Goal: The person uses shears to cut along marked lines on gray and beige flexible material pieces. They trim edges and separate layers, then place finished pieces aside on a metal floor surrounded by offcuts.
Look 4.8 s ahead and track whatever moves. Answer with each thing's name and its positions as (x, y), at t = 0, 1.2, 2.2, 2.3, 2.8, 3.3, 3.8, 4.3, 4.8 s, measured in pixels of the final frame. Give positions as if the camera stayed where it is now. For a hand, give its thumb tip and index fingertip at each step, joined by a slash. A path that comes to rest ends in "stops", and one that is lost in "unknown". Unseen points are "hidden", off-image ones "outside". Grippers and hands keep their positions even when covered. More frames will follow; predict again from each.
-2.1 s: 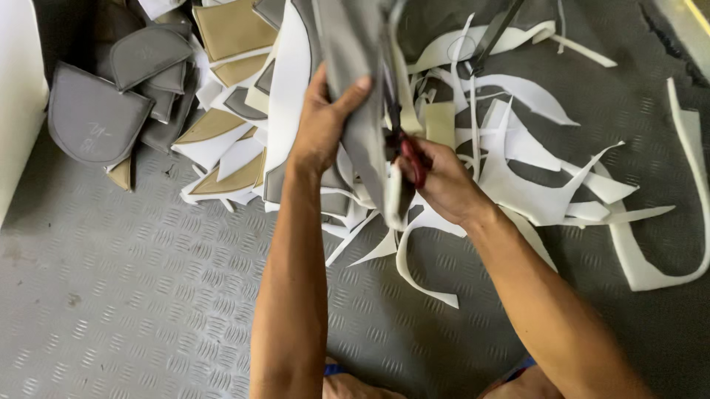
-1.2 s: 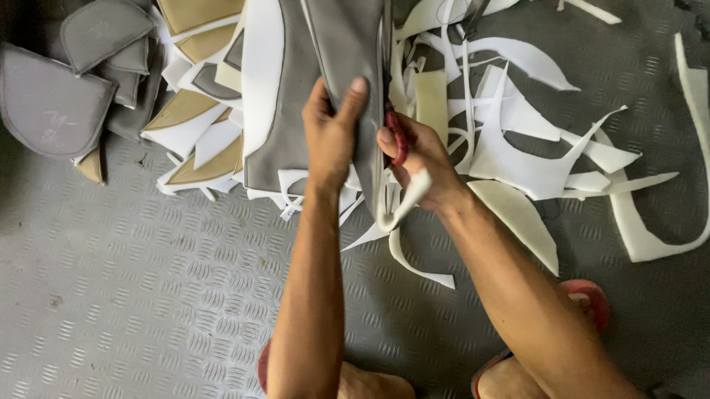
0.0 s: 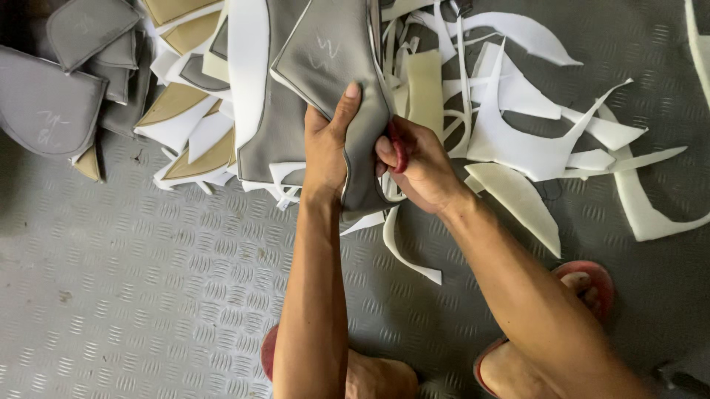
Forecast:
red-handled shears: (390, 120) (393, 144) (386, 134) (396, 131) (432, 69) (409, 77) (375, 142) (376, 153) (381, 158)
arched gray vinyl panel: (346, 89) (303, 132) (306, 128) (319, 134) (344, 125) (317, 119) (255, 85) (259, 102) (263, 104)
left hand: (351, 88)/(350, 80) (298, 143)/(284, 112) (299, 128)/(287, 98) (318, 148)/(305, 110) (331, 134)/(327, 115) (360, 120)/(374, 111) (295, 60)/(304, 64) (305, 88)/(313, 86) (315, 92)/(322, 93)
right hand: (377, 142)/(368, 134) (427, 205)/(380, 171) (399, 188)/(379, 162) (411, 178)/(381, 154) (417, 111)/(410, 73) (382, 110)/(389, 75) (403, 209)/(367, 171) (416, 212)/(366, 182) (424, 216)/(370, 188)

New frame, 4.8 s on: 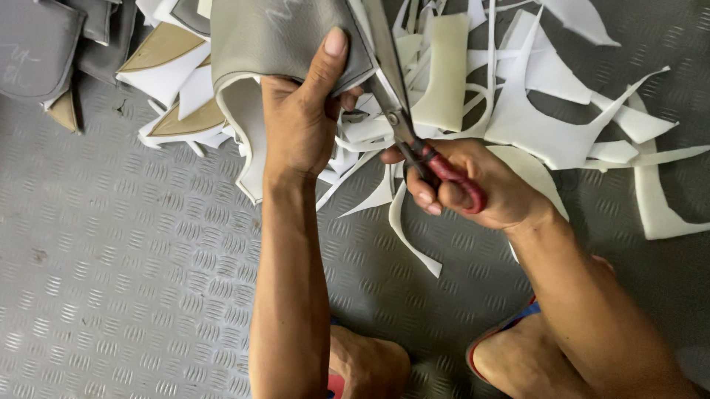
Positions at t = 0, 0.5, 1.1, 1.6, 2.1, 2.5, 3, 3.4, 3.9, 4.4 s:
red-handled shears: (404, 127) (405, 113) (398, 112) (412, 105) (433, 60) (455, 39) (452, 47) (405, 107) (416, 115) (401, 131)
arched gray vinyl panel: (272, 50) (289, 50) (297, 45) (298, 41) (301, 44) (333, 69) (348, 99) (279, 34) (341, 37) (257, 3)
left hand: (335, 40)/(341, 44) (368, 62)/(366, 63) (328, 46)/(327, 27) (352, 61)/(351, 43) (346, 69)/(346, 43) (386, 114)/(386, 87) (360, 71)/(356, 49) (318, 31)/(316, 3) (378, 100)/(351, 33) (276, 6)/outside
right hand: (451, 197)/(385, 162) (428, 172)/(385, 143) (411, 165)/(377, 138) (413, 146)/(416, 147) (428, 118)/(411, 99) (450, 88)/(423, 76) (434, 128)/(429, 86) (414, 187)/(401, 150) (399, 171)/(393, 133) (410, 206)/(400, 150)

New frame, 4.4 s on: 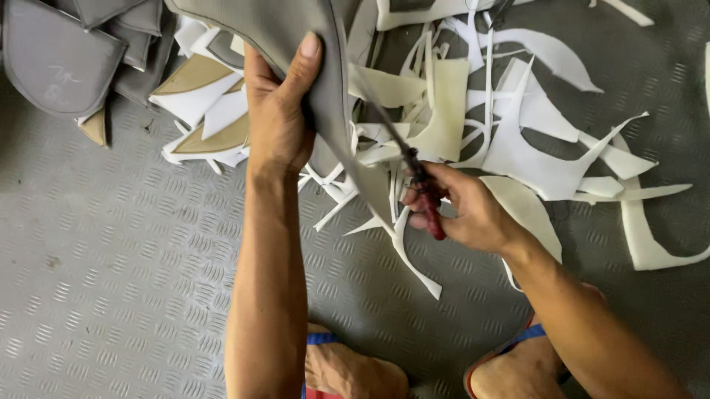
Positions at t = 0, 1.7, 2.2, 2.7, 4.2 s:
red-handled shears: (408, 155) (408, 144) (466, 103) (482, 96) (400, 148)
arched gray vinyl panel: (316, 55) (302, 41) (152, 104) stops
left hand: (308, 45)/(287, 9) (295, 43)/(229, 38) (283, 0)/outside outside (301, 38)/(292, 21)
right hand: (414, 224)/(406, 173) (405, 206)/(398, 190) (450, 163)/(434, 141) (458, 153)/(446, 132) (401, 207)/(384, 171)

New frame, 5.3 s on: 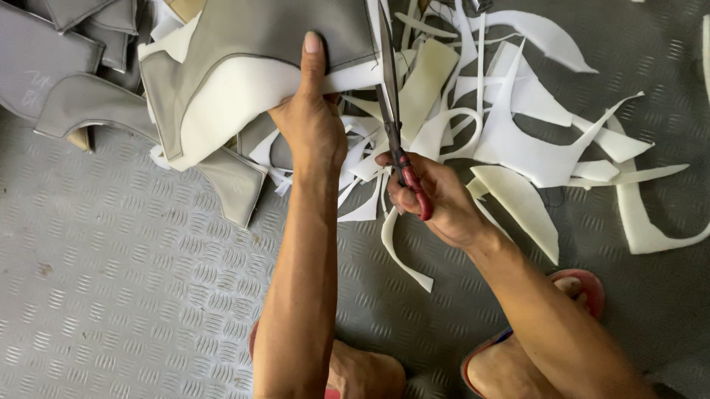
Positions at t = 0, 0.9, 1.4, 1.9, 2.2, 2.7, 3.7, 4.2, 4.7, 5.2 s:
red-handled shears: (394, 135) (395, 131) (408, 119) (415, 91) (412, 84) (423, 157) (421, 171) (424, 171) (422, 166) (422, 172)
hourglass gray panel with white foam backing: (261, 55) (268, 57) (281, 82) (279, 91) (278, 92) (212, 73) (254, 66) (256, 62) (279, 63) (298, 64)
left hand: (310, 43)/(297, 31) (333, 65)/(321, 55) (349, 99)/(340, 88) (355, 120)/(348, 106) (348, 127)/(347, 116) (200, 116)/(194, 88) (213, 63)/(170, 8) (212, 57)/(175, 2) (244, 68)/(220, 19) (257, 65)/(234, 2)
right hand: (400, 199)/(377, 165) (394, 185)/(380, 166) (402, 169)/(407, 161) (409, 129)/(408, 131) (403, 131)/(401, 126) (440, 206)/(409, 185) (454, 222)/(408, 191) (463, 230)/(412, 198) (458, 227)/(406, 193) (457, 233)/(414, 201)

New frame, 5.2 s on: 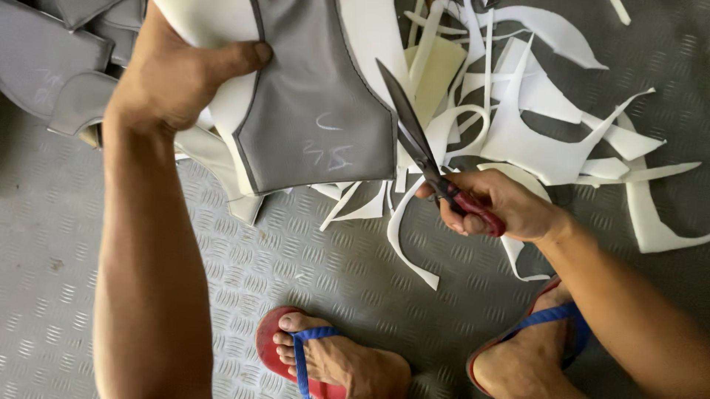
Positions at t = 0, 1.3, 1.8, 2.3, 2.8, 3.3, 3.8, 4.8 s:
red-handled shears: (428, 168) (430, 183) (413, 176) (392, 169) (393, 157) (398, 161) (407, 158) (423, 127)
hourglass gray panel with white foam backing: (305, 61) (341, 86) (337, 96) (327, 103) (340, 101) (343, 94) (348, 95) (376, 115)
left hand: (264, 62)/(242, 0) (325, 120)/(310, 64) (290, 114)/(294, 81) (297, 84)/(284, 60) (319, 100)/(308, 73) (289, 97)/(287, 63) (303, 42)/(280, 3) (367, 118)/(361, 100)
right hand: (463, 230)/(420, 198) (432, 210)/(426, 218) (421, 218)/(395, 210) (410, 196)/(415, 211) (407, 196)/(417, 204) (396, 217)/(411, 209) (422, 208)/(416, 208) (424, 154)/(398, 152)

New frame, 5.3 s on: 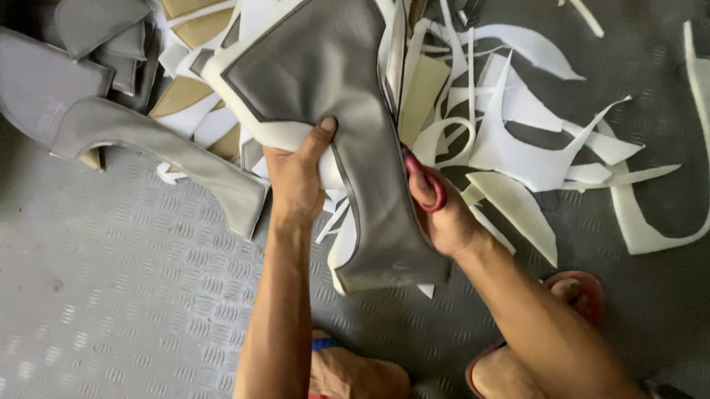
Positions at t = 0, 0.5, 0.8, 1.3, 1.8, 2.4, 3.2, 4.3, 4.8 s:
red-handled shears: (402, 142) (405, 112) (404, 118) (398, 127) (395, 121) (401, 114) (437, 145) (433, 159) (427, 140)
hourglass gray panel with white foam backing: (355, 127) (365, 125) (369, 132) (314, 125) (325, 125) (309, 106) (287, 135) (316, 151) (333, 153)
left hand: (330, 126)/(307, 97) (355, 142)/(341, 119) (354, 145)/(344, 123) (295, 135)/(288, 99) (305, 135)/(293, 99) (287, 126)/(280, 89) (248, 149)/(259, 113) (285, 167)/(303, 125) (307, 170)/(325, 143)
right hand: (418, 166)/(388, 153) (422, 144)/(386, 134) (408, 154)/(390, 155) (427, 172)/(383, 158) (413, 171)/(382, 154) (433, 167)/(388, 152) (493, 188)/(428, 169) (462, 193)/(423, 186) (457, 181)/(429, 175)

